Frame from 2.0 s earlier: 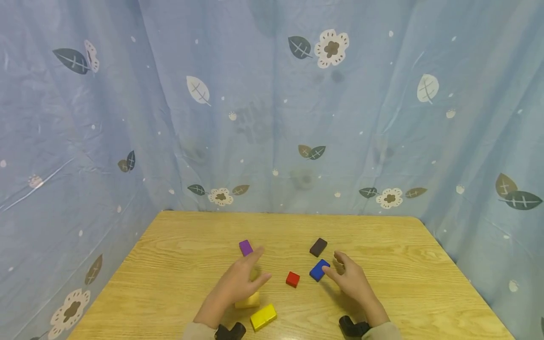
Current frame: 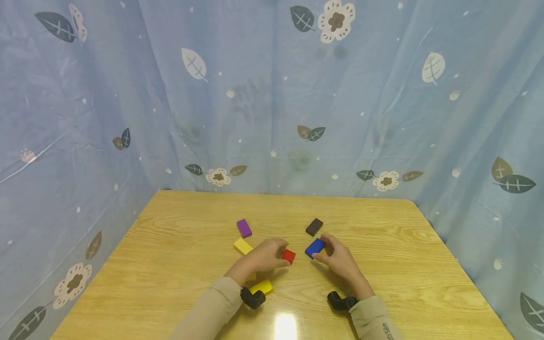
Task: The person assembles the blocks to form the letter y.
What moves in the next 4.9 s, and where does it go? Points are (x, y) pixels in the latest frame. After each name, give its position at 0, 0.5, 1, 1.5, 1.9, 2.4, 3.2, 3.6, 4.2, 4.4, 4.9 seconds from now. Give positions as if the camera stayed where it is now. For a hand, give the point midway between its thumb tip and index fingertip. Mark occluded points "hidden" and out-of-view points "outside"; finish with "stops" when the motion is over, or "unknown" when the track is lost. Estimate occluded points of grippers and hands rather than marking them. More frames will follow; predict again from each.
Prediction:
small red block: (289, 256) (289, 255) (289, 255) (289, 254) (290, 254) (288, 248) stops
blue block: (315, 247) (315, 247) (314, 247) (314, 247) (314, 246) (314, 247) (314, 244) (311, 243) (305, 243) stops
right hand: (319, 245) (318, 246) (316, 246) (315, 246) (316, 246) (315, 246) (315, 244) (312, 243) (305, 242) stops

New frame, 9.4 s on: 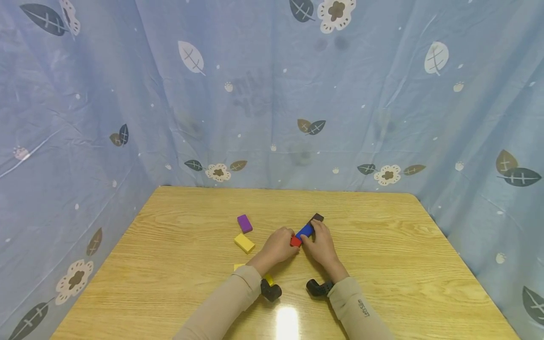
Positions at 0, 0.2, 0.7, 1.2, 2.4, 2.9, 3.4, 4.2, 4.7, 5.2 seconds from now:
left hand: (298, 246) (298, 246) (299, 247) (299, 248) (287, 237) (262, 229) (245, 231) (243, 239) (244, 241) (246, 243)

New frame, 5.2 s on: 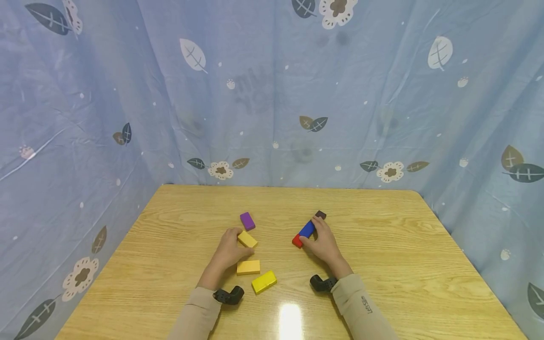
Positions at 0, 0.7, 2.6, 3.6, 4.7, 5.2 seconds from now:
pale yellow block: (247, 240) (247, 239) (255, 231) (273, 226) (285, 227) (286, 228)
left hand: (248, 241) (248, 241) (256, 234) (274, 227) (285, 227) (287, 230)

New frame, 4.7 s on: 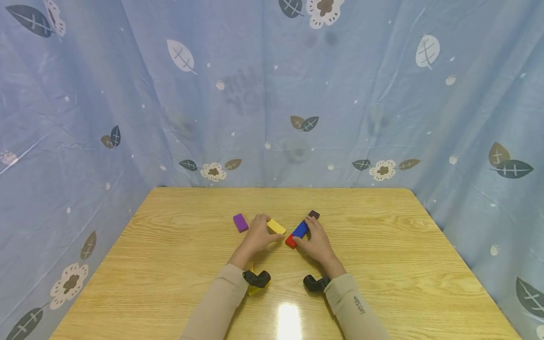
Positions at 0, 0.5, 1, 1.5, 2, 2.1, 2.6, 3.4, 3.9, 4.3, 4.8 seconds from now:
left hand: (278, 228) (280, 230) (281, 232) (282, 233) (282, 233) (282, 233) (283, 234) (278, 228) (268, 223) (254, 221) (237, 223)

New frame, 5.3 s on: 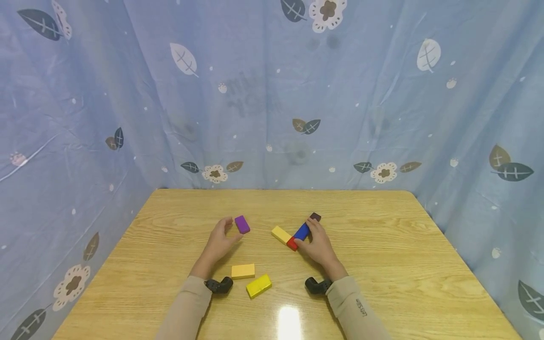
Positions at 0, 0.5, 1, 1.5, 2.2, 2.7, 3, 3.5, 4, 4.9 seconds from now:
purple block: (242, 224) (242, 224) (242, 224) (242, 224) (242, 225) (242, 226) (242, 227) (243, 227) (242, 227) (262, 221)
left hand: (237, 227) (238, 226) (240, 226) (240, 225) (240, 225) (241, 228) (241, 229) (242, 230) (242, 228) (262, 223)

